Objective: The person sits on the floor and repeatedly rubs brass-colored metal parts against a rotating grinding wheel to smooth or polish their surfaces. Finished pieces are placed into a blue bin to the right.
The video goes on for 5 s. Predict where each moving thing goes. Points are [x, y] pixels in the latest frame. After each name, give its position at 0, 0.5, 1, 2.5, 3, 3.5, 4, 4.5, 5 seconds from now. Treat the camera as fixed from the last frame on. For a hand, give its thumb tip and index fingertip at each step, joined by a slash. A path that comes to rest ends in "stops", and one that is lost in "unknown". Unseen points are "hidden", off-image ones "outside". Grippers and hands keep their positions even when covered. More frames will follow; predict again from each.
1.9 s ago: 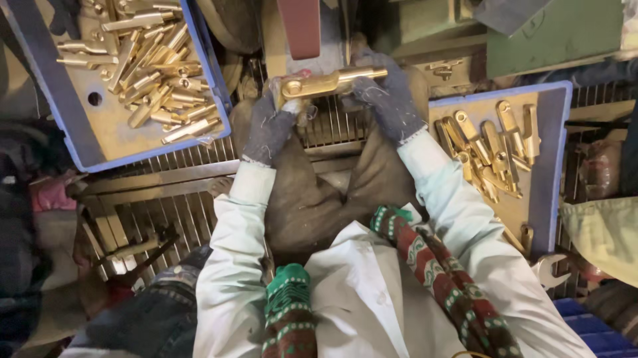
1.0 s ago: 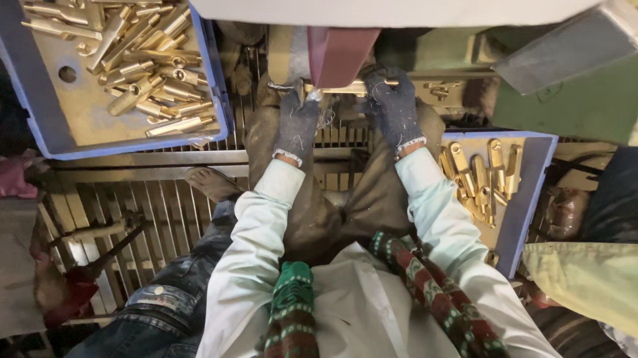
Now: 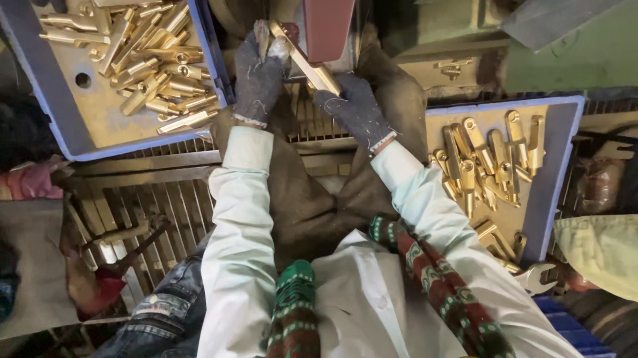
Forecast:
brass hinge pin: [307, 63] [315, 58] [334, 103] [331, 74] [371, 91] [355, 80] [351, 72] [345, 72] [339, 68]
worn reddish cloth pad: [265, 38] [270, 61] [275, 88] [276, 84] [320, 86] [310, 84] [305, 75] [298, 76] [290, 74]
left hand: [286, 38]/[283, 29] [293, 34]/[279, 31] [295, 109]/[288, 83] [298, 74]/[296, 66] [331, 100]/[335, 76] [325, 80]/[325, 79] [319, 75]/[320, 73] [314, 77]/[315, 72] [306, 74]/[308, 72]
right hand: [318, 95]/[319, 92] [324, 84]/[325, 82] [356, 122]/[371, 83] [357, 75]/[373, 49] [394, 98]/[407, 67] [379, 78]/[388, 62] [374, 69]/[388, 52] [368, 67]/[379, 50] [364, 64]/[373, 46]

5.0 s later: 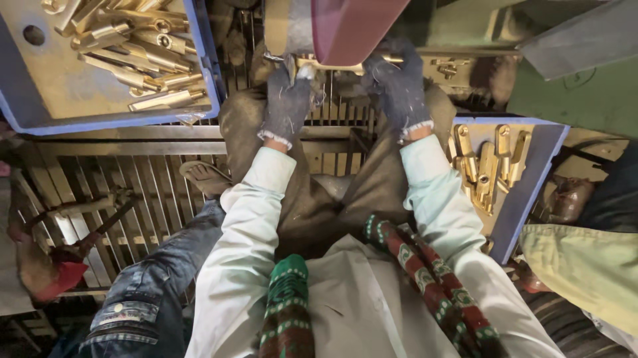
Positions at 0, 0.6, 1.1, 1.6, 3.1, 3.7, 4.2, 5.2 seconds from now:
brass hinge pin: [345, 67] [348, 160] [346, 130] [336, 108] [345, 169] [338, 106] [346, 134] hidden
worn reddish cloth pad: [291, 67] [304, 130] [333, 101] [322, 73] [336, 140] [318, 85] [320, 106] [313, 139]
left hand: [309, 69]/[310, 66] [311, 157]/[308, 123] [339, 117]/[346, 92] [327, 74]/[339, 72] [339, 169]/[345, 129] [327, 81]/[334, 81] [326, 116]/[337, 93] [286, 135]/[309, 113]
right hand: [374, 66]/[384, 47] [363, 180]/[381, 152] [341, 176]/[346, 119] [336, 149]/[327, 125] [327, 204]/[328, 165] [334, 136]/[326, 129] [342, 185]/[326, 154] [430, 184]/[450, 171]

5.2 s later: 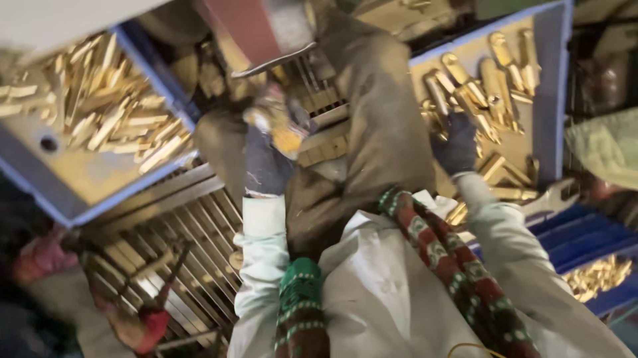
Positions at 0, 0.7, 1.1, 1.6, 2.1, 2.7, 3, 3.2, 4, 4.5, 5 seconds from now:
brass hinge pin: hidden [456, 135] [353, 144] [298, 70] [289, 47] [287, 78] [251, 78] [251, 44] [256, 51] [284, 103] [287, 48]
worn reddish cloth pad: [279, 119] [294, 125] [309, 124] [240, 91] [240, 67] [224, 87] [192, 67] [194, 27] [210, 40] [217, 109] [227, 77]
left hand: [248, 123]/[269, 96] [291, 122]/[293, 102] [330, 152]/[313, 111] [261, 101]/[258, 86] [256, 63]/[253, 59] [252, 97]/[241, 70] [221, 88]/[200, 49] [225, 30]/[217, 28] [226, 34]/[219, 34] [239, 123]/[224, 82] [254, 78]/[244, 61]
right hand: [434, 133]/[450, 113] [463, 127]/[458, 118] [405, 139]/[383, 124] [329, 68]/[328, 42] [311, 28]/[314, 9] [320, 89]/[321, 54] [278, 111]/[278, 77] [269, 87]/[271, 76] [268, 76]/[270, 56] [310, 113]/[317, 69] [310, 37]/[319, 11]

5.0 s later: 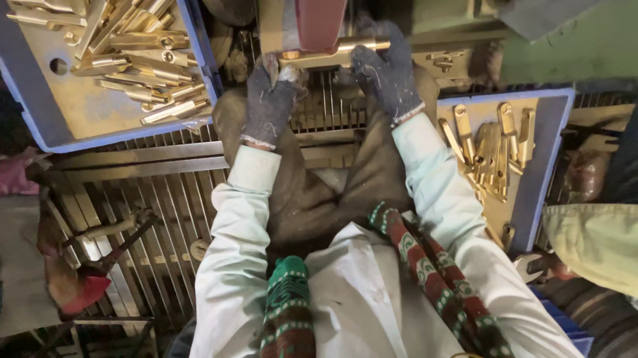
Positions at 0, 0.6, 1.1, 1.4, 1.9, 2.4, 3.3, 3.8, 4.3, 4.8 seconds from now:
brass hinge pin: [334, 55] [328, 60] [343, 53] [371, 101] [358, 57] [356, 50] [336, 50] [348, 66] [358, 64] [343, 38]
worn reddish cloth pad: [272, 68] [276, 64] [280, 60] [310, 97] [305, 56] [301, 55] [288, 58] [286, 63] [298, 56] [284, 50]
left hand: [296, 74]/[291, 57] [300, 64]/[297, 59] [301, 76]/[300, 56] [326, 122]/[328, 76] [321, 63]/[322, 53] [317, 59]/[319, 55] [305, 60]/[305, 57] [299, 83]/[307, 59] [312, 74]/[313, 51] [304, 53]/[300, 49]
right hand: [358, 50]/[370, 31] [351, 40]/[362, 29] [372, 67]/[392, 28] [390, 111]/[415, 62] [381, 54]/[391, 41] [377, 46]/[394, 29] [360, 55]/[378, 24] [369, 75]/[387, 46] [371, 77]/[392, 47] [357, 43]/[369, 24]

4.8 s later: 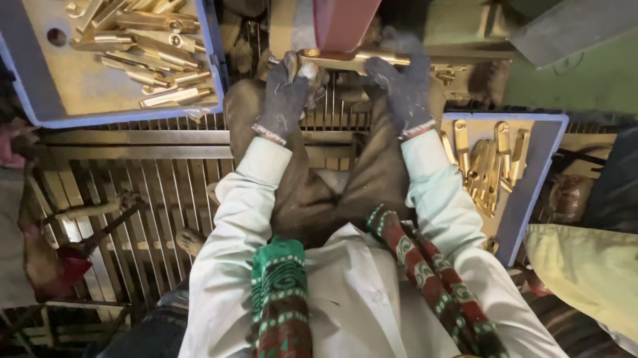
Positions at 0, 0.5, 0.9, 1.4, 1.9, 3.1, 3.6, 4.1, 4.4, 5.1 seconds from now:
brass hinge pin: [354, 60] [333, 111] [332, 100] [341, 88] [348, 165] [337, 92] [280, 117] hidden hidden hidden
brass hinge pin: [462, 145] [462, 145] [462, 145] [462, 145] [462, 145] [462, 145] [462, 145] [465, 152] [457, 142] [357, 158]
worn reddish cloth pad: [293, 65] [318, 84] [319, 67] [327, 95] [338, 136] hidden [244, 79] [189, 101] [290, 114] [339, 137]
left hand: [313, 70]/[309, 64] [326, 92]/[337, 75] [326, 69]/[336, 67] [324, 91]/[328, 73] [345, 172]/[356, 129] [327, 71]/[336, 68] [253, 84]/[242, 76] [115, 71]/[105, 49] [272, 98]/[301, 92] [344, 169]/[349, 130]
right hand: [367, 68]/[381, 50] [325, 153]/[334, 102] [325, 137]/[323, 118] [338, 110]/[330, 101] [339, 198]/[337, 170] [329, 117]/[325, 105] [383, 171]/[400, 141] [447, 164]/[463, 152] [442, 158]/[455, 142] [378, 150]/[368, 133]

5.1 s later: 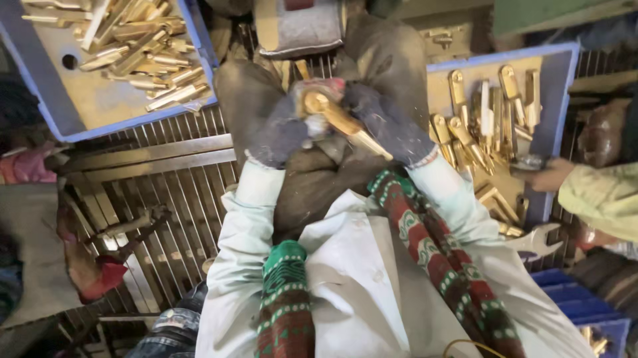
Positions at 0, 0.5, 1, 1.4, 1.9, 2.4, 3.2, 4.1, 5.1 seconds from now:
brass hinge pin: [344, 123] [337, 55] [335, 34] [334, 19] [298, 23] [307, 19] [330, 64] [327, 35] [362, 45]
worn reddish cloth pad: [314, 94] [288, 56] [285, 44] [283, 31] outside outside [266, 53] [280, 42] [308, 43]
left hand: [322, 123]/[326, 88] [305, 76]/[306, 50] [305, 39]/[302, 40] [306, 27]/[307, 30] [271, 9]/outside outside [282, 68]/[278, 43] [294, 38]/[288, 36] [322, 59]/[325, 34]
right hand: [360, 109]/[350, 95] [362, 54]/[367, 39] [353, 16]/[365, 8] [358, 13]/[367, 1] [317, 57]/[320, 31] [316, 40]/[317, 45] [346, 84]/[359, 46] [349, 39]/[340, 22] [387, 43]/[398, 21]

